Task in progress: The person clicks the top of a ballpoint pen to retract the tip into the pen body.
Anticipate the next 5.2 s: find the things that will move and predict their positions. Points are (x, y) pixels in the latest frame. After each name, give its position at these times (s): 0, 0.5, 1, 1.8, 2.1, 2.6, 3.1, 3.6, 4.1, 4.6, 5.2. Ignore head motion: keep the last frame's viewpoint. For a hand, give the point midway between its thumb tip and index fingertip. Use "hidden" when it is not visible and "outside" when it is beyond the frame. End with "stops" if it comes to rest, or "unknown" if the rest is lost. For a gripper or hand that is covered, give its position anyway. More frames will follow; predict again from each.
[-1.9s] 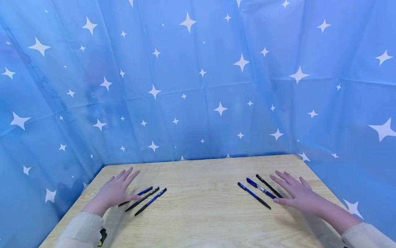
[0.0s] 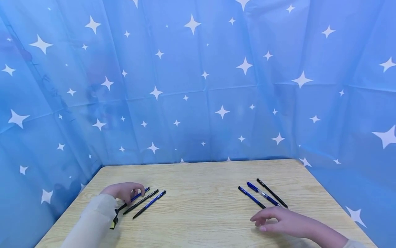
blue ballpoint pen with black grip: (134, 198) (134, 198) (140, 191) (170, 186) (180, 188) (197, 186) (211, 187) (220, 187) (224, 184) stops
left hand: (140, 202) (138, 201) (147, 193) (175, 186) (187, 187) (203, 187) (216, 189) (225, 189) (230, 188) (232, 191) (231, 191)
right hand: (261, 223) (257, 219) (242, 207) (233, 196) (233, 193) (231, 187) (229, 179) (228, 175) (230, 167) stops

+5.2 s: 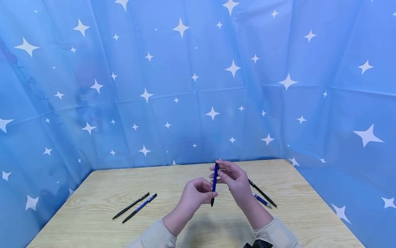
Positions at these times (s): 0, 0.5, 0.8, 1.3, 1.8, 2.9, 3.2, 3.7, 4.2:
blue ballpoint pen with black grip: (215, 184) (214, 182) (214, 182) (210, 182) (196, 174) (157, 174) (147, 176) (133, 187) (128, 194)
left hand: (220, 191) (220, 190) (219, 190) (216, 190) (198, 178) (157, 183) (147, 185) (132, 197) (128, 203)
right hand: (221, 167) (221, 167) (221, 167) (221, 165) (225, 172) (230, 203) (234, 206) (239, 209) (238, 212)

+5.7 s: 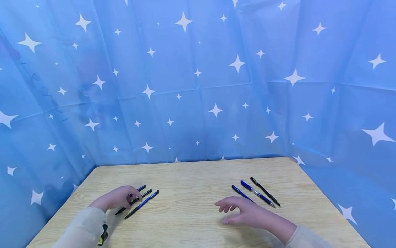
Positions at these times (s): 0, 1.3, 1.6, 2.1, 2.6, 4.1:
black ballpoint pen: (134, 202) (150, 188) (165, 185) (182, 190) (199, 186) (221, 179)
left hand: (141, 206) (158, 190) (171, 187) (187, 192) (204, 189) (226, 184)
right hand: (225, 213) (213, 195) (215, 191) (220, 184) (222, 176) (225, 161)

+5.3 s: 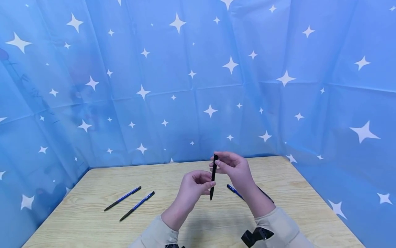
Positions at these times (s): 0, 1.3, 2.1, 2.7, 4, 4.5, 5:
black ballpoint pen: (213, 177) (172, 181) (143, 192) (136, 196) (144, 200) stops
blue ballpoint pen with black grip: (137, 206) (137, 206) (137, 206) (137, 206) (138, 206) (147, 205) (166, 202)
left hand: (219, 180) (176, 183) (145, 197) (139, 204) (144, 211) (150, 208) (170, 205)
right hand: (219, 158) (220, 184) (223, 204) (221, 210) (205, 204) (206, 201) (209, 194)

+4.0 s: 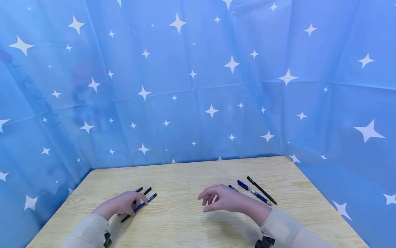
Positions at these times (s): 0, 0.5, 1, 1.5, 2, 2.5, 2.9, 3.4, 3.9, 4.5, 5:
blue ballpoint pen with black grip: (139, 207) (148, 205) (166, 203) (186, 201) (200, 191) (207, 185) (210, 180) (212, 181) (211, 181) (201, 183) (175, 181)
left hand: (146, 211) (151, 209) (171, 206) (190, 202) (205, 196) (214, 190) (218, 187) (219, 185) (217, 185) (206, 189) (180, 185)
right hand: (206, 205) (207, 202) (210, 195) (213, 188) (213, 179) (214, 169) (217, 161) (218, 160) (216, 161) (217, 161) (220, 172)

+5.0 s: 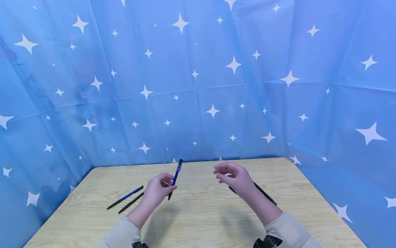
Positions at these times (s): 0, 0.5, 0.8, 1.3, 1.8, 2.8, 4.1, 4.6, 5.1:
blue ballpoint pen with black grip: (175, 180) (156, 185) (147, 191) (144, 200) stops
blue ballpoint pen with black grip: (233, 191) (233, 191) (233, 191) (233, 191) (233, 191) (245, 198) (242, 201) (228, 194) (218, 187)
left hand: (180, 184) (160, 187) (152, 192) (148, 202) (149, 205) (186, 205) (209, 203) (207, 187) (209, 174)
right hand: (220, 172) (221, 183) (222, 188) (226, 191) (230, 190) (243, 197) (244, 203) (232, 195) (222, 189)

